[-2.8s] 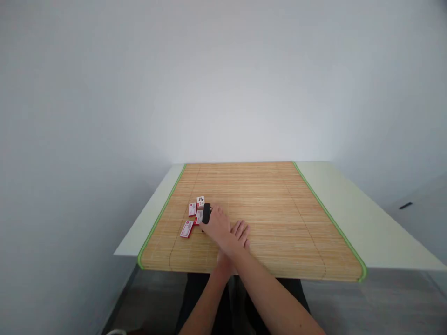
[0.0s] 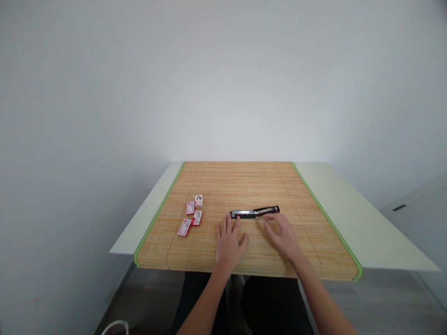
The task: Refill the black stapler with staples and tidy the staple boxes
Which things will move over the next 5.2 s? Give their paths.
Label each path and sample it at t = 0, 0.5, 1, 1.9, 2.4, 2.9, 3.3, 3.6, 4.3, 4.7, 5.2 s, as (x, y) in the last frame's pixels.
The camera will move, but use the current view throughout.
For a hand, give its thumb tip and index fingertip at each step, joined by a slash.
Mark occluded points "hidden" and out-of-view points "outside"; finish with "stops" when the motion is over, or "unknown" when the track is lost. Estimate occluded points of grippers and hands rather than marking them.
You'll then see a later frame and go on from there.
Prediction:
red and white staple box: (197, 218) (197, 218) (234, 232) (246, 233) (249, 234) (247, 234) (240, 234) (242, 234) (242, 234) (249, 234) (249, 234)
silver strip of staples: hidden hidden hidden hidden hidden hidden hidden (242, 229) (247, 231) (259, 231) (259, 233)
left hand: (246, 235)/(242, 217) (200, 228)/(195, 221) (228, 239)/(230, 229) (240, 240)/(239, 230) (235, 240)/(233, 231) stops
right hand: (268, 223)/(266, 217) (258, 233)/(254, 229) (257, 235)/(255, 230) (255, 239)/(255, 232) (263, 239)/(260, 231) (249, 234)/(246, 232) (245, 237)/(243, 235) (243, 230)/(242, 229) (250, 235)/(247, 233) (260, 233)/(259, 231) (261, 235)/(261, 233)

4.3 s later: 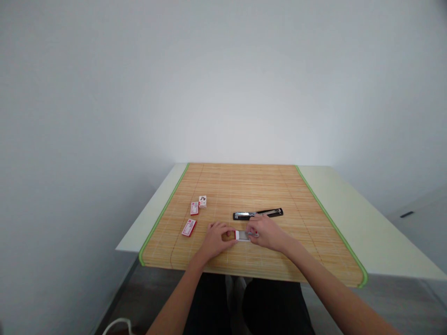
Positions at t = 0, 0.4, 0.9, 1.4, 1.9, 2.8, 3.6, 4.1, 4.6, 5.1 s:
silver strip of staples: (250, 233) (262, 233) (262, 235) (262, 237) (250, 239) (244, 215) hidden hidden hidden hidden
left hand: (238, 242)/(237, 233) (237, 242)/(236, 233) (237, 242)/(236, 232) (240, 243)/(239, 233) (245, 242)/(244, 233) (240, 221)/(239, 212) stops
right hand: (252, 237)/(250, 235) (263, 235)/(262, 233) (264, 238)/(264, 235) (268, 240)/(267, 241) (254, 243)/(254, 241) (249, 215)/(246, 214) (249, 216)/(246, 214) (249, 217)/(249, 218) (269, 214)/(265, 199) (271, 213)/(267, 206)

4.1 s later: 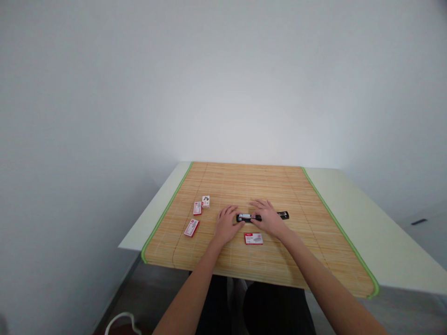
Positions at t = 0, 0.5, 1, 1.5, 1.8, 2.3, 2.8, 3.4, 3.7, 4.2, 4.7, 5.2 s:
black stapler: (261, 218) (262, 218) (260, 219) (248, 218) (252, 219) (255, 218) (260, 224) (259, 232) stops
red and white staple box: (254, 239) (254, 239) (254, 239) (254, 239) (254, 239) (241, 233) (240, 233) (250, 237) stops
red and white staple box: (191, 228) (191, 228) (191, 228) (191, 228) (191, 228) (191, 228) (191, 228) (191, 228) (191, 228) (191, 228) (192, 227) (223, 231)
left hand: (244, 223)/(243, 215) (244, 223)/(243, 215) (244, 223)/(244, 215) (245, 224)/(244, 214) (242, 228)/(242, 217) (244, 240)/(244, 226) (242, 243)/(240, 224) (252, 248)/(249, 229) (254, 248)/(250, 230) (254, 250)/(250, 228) (200, 234)/(200, 218) unknown
right hand: (253, 219)/(253, 220) (273, 217)/(270, 201) (277, 216)/(272, 208) (249, 221)/(245, 214) (258, 222)/(251, 214) (259, 222)/(254, 214) (265, 236)/(264, 227) (262, 249)/(261, 234) (263, 250)/(263, 235) (263, 249)/(262, 234) (265, 251)/(266, 230) (265, 251)/(265, 230)

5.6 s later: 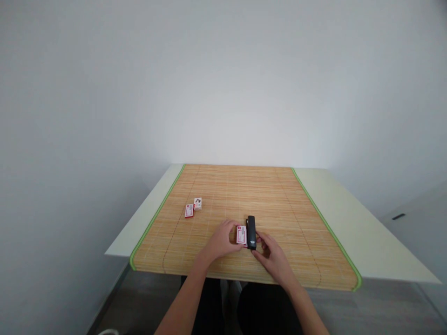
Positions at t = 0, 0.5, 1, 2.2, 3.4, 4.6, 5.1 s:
red and white staple box: (189, 210) (189, 210) (189, 210) (220, 220) (243, 237) stops
small white printed box: (198, 203) (198, 203) (198, 203) (198, 203) (198, 203) (239, 221) (243, 221)
left hand: (243, 246)/(243, 227) (247, 250)/(245, 229) (247, 251)/(245, 229) (218, 230)/(217, 213) (209, 212)/(205, 202) (237, 215)/(236, 211) (240, 219)/(249, 220)

